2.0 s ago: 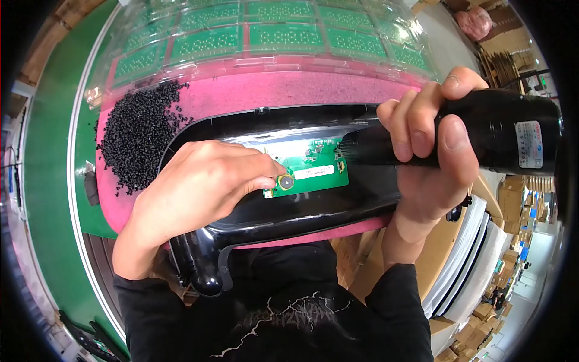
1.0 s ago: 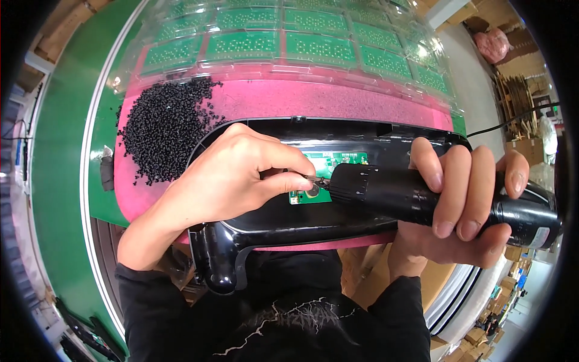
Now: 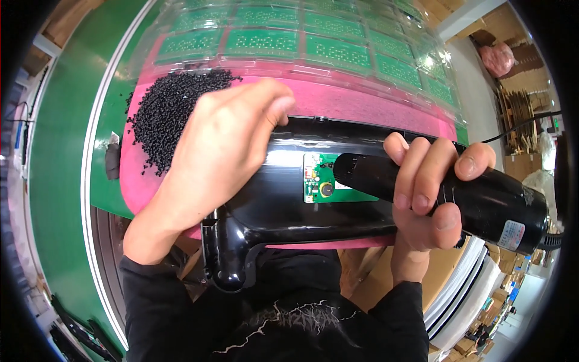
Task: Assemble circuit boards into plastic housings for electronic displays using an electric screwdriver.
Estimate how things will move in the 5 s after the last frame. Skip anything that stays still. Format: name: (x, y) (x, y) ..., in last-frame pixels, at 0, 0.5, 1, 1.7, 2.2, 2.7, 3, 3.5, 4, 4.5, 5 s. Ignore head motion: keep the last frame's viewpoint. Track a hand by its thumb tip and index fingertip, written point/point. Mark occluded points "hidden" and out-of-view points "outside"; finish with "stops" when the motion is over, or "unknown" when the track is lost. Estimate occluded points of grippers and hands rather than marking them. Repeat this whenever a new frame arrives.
black electric screwdriver: (443, 192) (438, 191) (436, 196) (445, 205) (444, 200) (447, 192) (441, 190) (429, 181) (458, 199) (455, 211) (452, 181)
left hand: (281, 100)/(284, 101) (286, 115)/(283, 108) (300, 173)/(302, 163) (312, 186)/(312, 169) (310, 178)/(317, 163) (301, 144)/(303, 138) (299, 125)/(294, 124) (305, 138)/(299, 124) (316, 181)/(316, 163) (316, 179)/(317, 163) (308, 157)/(302, 149)
right hand: (437, 226)/(471, 155) (449, 226)/(476, 158) (481, 238)/(497, 181) (491, 254)/(507, 196) (492, 251)/(505, 189) (470, 226)/(484, 158) (455, 211)/(470, 145) (438, 204)/(458, 128) (531, 258)/(543, 183) (510, 272)/(528, 211) (451, 190)/(469, 121)

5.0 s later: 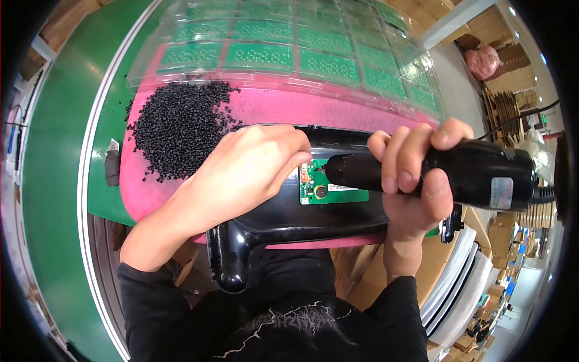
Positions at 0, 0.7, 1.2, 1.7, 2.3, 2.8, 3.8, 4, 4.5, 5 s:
black electric screwdriver: (434, 174) (415, 128) (451, 207) (445, 218) (423, 188) (422, 173) (379, 155) (420, 199) (436, 233) (439, 248)
green circuit board: (330, 184) (330, 184) (330, 184) (330, 184) (323, 178) (321, 177) (309, 185) (333, 181) stops
left hand: (303, 163)/(298, 155) (299, 156)/(294, 144) (314, 185)/(317, 172) (302, 194)/(305, 172) (238, 170)/(245, 155) (236, 161)/(241, 149) (253, 138)/(259, 123) (271, 161)/(278, 137) (301, 198)/(303, 177) (306, 206)/(311, 187)
right hand: (434, 180)/(448, 123) (361, 136)/(369, 101) (517, 252)/(522, 196) (489, 266)/(498, 187) (366, 228)/(381, 163) (364, 215)/(378, 159) (312, 151)/(358, 109) (426, 223)/(472, 161) (478, 282)/(501, 237) (447, 302)/(483, 240)

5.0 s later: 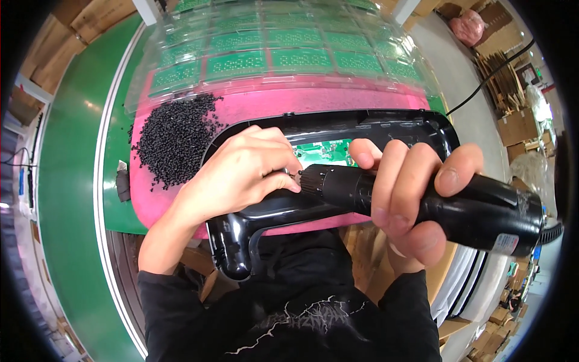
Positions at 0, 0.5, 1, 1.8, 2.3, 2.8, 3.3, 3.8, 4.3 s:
black electric screwdriver: (425, 205) (452, 151) (444, 146) (408, 85) (399, 85) stops
glossy black plastic housing: (326, 190) (326, 190) (324, 187) (328, 192) (371, 176) (78, 130) (56, 167) hidden hidden
green circuit board: (322, 157) (322, 157) (320, 164) (322, 182) (290, 190) hidden hidden hidden hidden
white foam wrapping sheet: (448, 276) (448, 276) (448, 276) (448, 276) (448, 276) (478, 258) (479, 258) (499, 271) (496, 260)
left hand: (294, 190)/(294, 171) (270, 186)/(234, 120) (253, 132)/(262, 116) (266, 155)/(259, 140) (206, 188)/(212, 170) (42, 219)/(51, 204) (46, 195)/(52, 185) (84, 154)/(84, 143) (138, 155)/(137, 129)
right hand: (427, 252)/(457, 176) (434, 146)/(440, 118) (408, 143)/(416, 113) (437, 82)/(427, 78) (483, 196)/(495, 187) (460, 234)/(472, 229) (468, 241)/(465, 243) (530, 245)/(537, 236) (441, 233)/(453, 228)

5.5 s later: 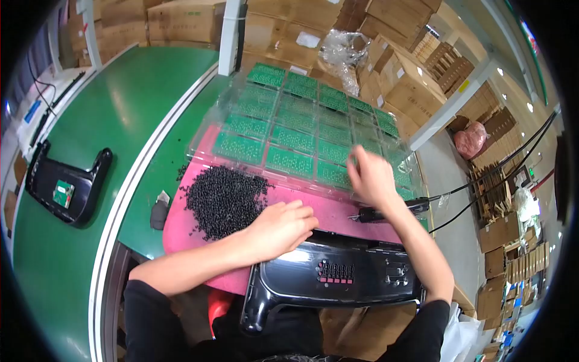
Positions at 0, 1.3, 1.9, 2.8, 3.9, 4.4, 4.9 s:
black electric screwdriver: (391, 210) (391, 210) (391, 210) (391, 210) (391, 210) (391, 190) (379, 215)
glossy black plastic housing: (335, 273) (321, 273) stops
green circuit board: (335, 176) (347, 273) (332, 284) (327, 263) (322, 258) stops
left hand: (309, 235)/(312, 226) (322, 274)/(342, 265) (300, 290)/(330, 260) (296, 277)/(317, 243) (286, 214)/(289, 195) (247, 203)/(253, 195) (308, 226)/(313, 218)
right hand: (350, 167)/(355, 163) (365, 272)/(377, 261) (352, 304)/(362, 278) (347, 282)/(355, 253) (400, 246)/(417, 217) (409, 180)/(421, 171) (422, 197)/(405, 183)

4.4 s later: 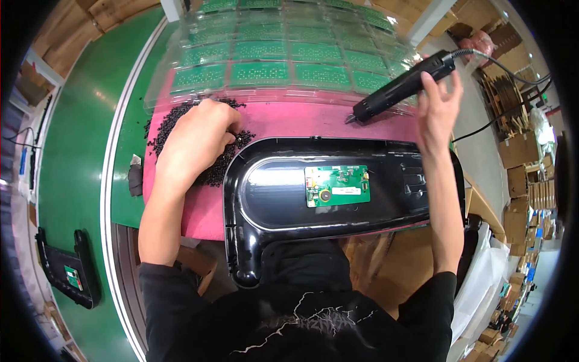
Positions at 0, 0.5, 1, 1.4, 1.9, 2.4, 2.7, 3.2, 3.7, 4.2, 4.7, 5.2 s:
black electric screwdriver: (403, 88) (394, 118) (406, 143) (360, 162) (413, 181) (419, 185) (425, 188) (446, 179) (441, 159) (432, 150) (435, 156) (426, 187)
left hand: (226, 139)/(231, 128) (300, 148)/(303, 136) (287, 113)/(293, 114) (276, 96)/(275, 91) (298, 164)/(301, 151) (305, 173)/(309, 164) (312, 193)/(312, 174) (295, 156)/(297, 150) (301, 192)/(304, 185) (294, 190)/(298, 183) (301, 186)/(304, 178) (313, 181)/(318, 173)
right hand: (422, 72)/(435, 63) (449, 87)/(421, 67) (454, 139)/(427, 105) (343, 189)/(335, 143) (468, 221)/(478, 175) (474, 232)/(489, 187) (472, 231)/(486, 185) (484, 196)/(482, 158) (446, 150)/(440, 125) (433, 140)/(423, 115) (450, 149)/(437, 119) (504, 220)/(506, 175)

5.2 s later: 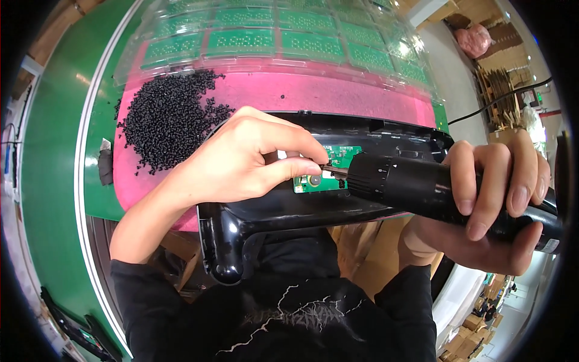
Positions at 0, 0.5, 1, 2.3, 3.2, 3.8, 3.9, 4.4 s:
black electric screwdriver: (452, 195) (427, 152) (392, 128) (438, 181) (398, 197) (431, 209) (435, 208) (461, 191)
left hand: (308, 169)/(315, 159) (284, 97)/(275, 95) (271, 93)/(263, 88) (299, 163)/(305, 148) (309, 150)/(313, 140) (304, 177)/(306, 163) (304, 178)/(306, 164) (300, 162)/(272, 97)
right hand: (526, 245)/(533, 195) (452, 156)/(435, 110) (386, 149)/(373, 96) (514, 229)/(519, 172) (369, 248)/(391, 172) (488, 290)/(514, 225) (487, 279)/(511, 218) (472, 205)/(471, 169)

